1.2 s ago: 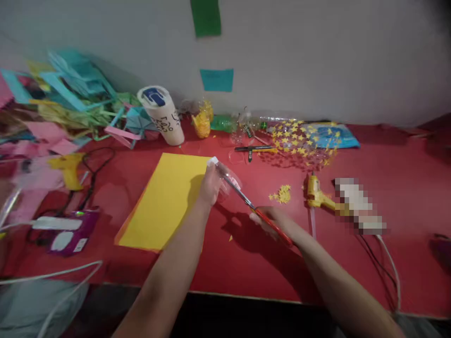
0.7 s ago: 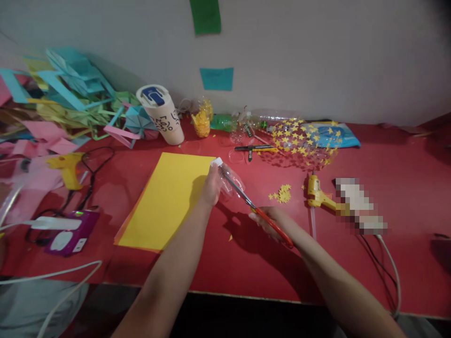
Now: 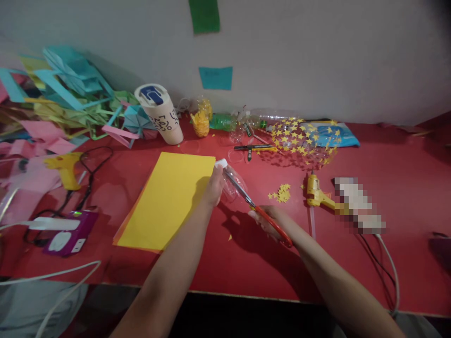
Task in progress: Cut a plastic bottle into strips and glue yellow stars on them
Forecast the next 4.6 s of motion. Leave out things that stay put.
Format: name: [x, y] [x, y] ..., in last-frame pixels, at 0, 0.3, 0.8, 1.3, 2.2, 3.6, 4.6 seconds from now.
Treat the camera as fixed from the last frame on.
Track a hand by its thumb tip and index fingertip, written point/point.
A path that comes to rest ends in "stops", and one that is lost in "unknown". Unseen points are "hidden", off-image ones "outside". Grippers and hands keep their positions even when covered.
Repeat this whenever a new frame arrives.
clear plastic bottle top with white cap: [230, 179] [230, 179] [231, 179] [212, 174] [213, 154] [247, 178] [248, 185]
scissors with red and yellow handles: [254, 206] [253, 205] [254, 205] [276, 190] [233, 180] [239, 174] [239, 174]
left hand: [220, 161]/[228, 167] [222, 162]/[229, 168] [221, 163]/[229, 166] [198, 159]/[209, 160] [205, 160]/[208, 158] [255, 200]/[246, 187] [254, 199]/[243, 187]
right hand: [242, 214]/[259, 222] [243, 211]/[258, 221] [241, 212]/[258, 221] [262, 193]/[277, 205] [240, 186]/[242, 180] [251, 201]/[248, 200] [261, 204]/[256, 203]

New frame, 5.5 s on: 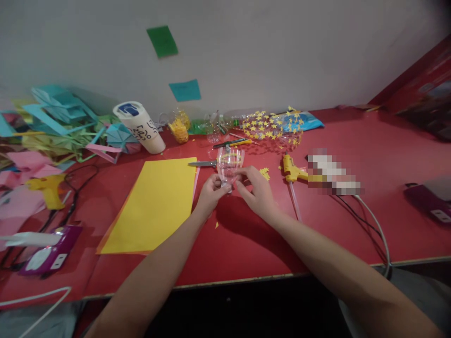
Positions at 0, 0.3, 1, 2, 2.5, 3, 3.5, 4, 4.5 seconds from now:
clear plastic bottle top with white cap: [228, 167] [229, 167] [231, 165] [234, 164] [232, 165] [232, 167] [233, 169] [235, 172] [237, 172]
left hand: [234, 185]/[225, 181] [234, 186]/[224, 181] [235, 185]/[228, 181] [233, 183]/[233, 183] [233, 184]/[232, 184] [236, 184]/[231, 181] [234, 185]/[232, 185] stops
right hand: [236, 182]/[230, 176] [237, 182]/[232, 171] [234, 182]/[234, 184] [234, 182]/[231, 184] [236, 179]/[232, 179] [237, 180]/[232, 172] [234, 184]/[231, 166] [237, 183]/[231, 170] [240, 180]/[238, 168]

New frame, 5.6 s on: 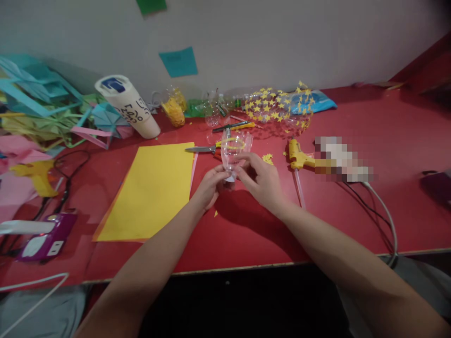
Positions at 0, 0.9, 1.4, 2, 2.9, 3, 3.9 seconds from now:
right hand: [237, 168]/[232, 161] [234, 174]/[229, 177] [240, 166]/[235, 167] [237, 167]/[231, 162] [233, 173]/[229, 174] [233, 174]/[227, 176] [238, 167]/[232, 166]

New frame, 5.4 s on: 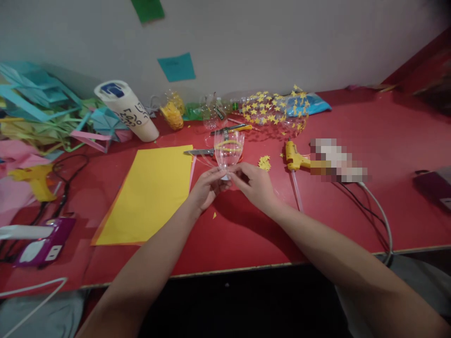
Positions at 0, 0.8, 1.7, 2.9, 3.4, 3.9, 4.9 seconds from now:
right hand: [231, 173]/[228, 177] [239, 167]/[233, 166] [238, 167]/[233, 160] [230, 174]/[229, 179] [231, 173]/[229, 177] [236, 167]/[231, 166] [235, 170]/[233, 164]

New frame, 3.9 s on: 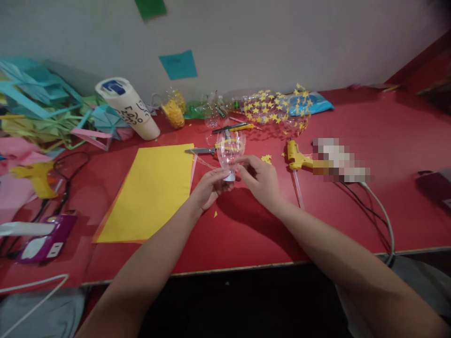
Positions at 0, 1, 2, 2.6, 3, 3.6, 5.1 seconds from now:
right hand: [237, 165]/[232, 165] [235, 169]/[234, 163] [231, 176]/[224, 177] [235, 170]/[230, 169] [236, 168]/[231, 165] [232, 171]/[232, 174] [235, 169]/[231, 166]

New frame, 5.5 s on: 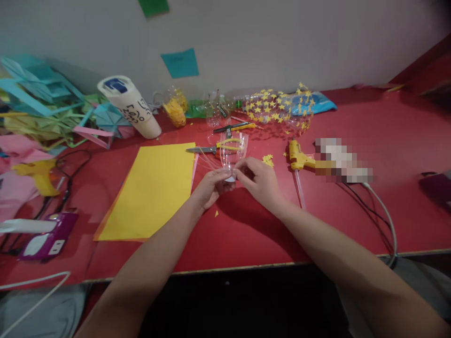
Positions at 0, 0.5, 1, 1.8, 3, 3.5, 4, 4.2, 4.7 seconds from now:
right hand: [234, 170]/[234, 174] [232, 174]/[229, 178] [235, 172]/[229, 173] [239, 167]/[233, 164] [241, 169]/[231, 165] [236, 168]/[232, 165] [234, 169]/[232, 171] [234, 171]/[231, 174] [233, 172]/[228, 176]

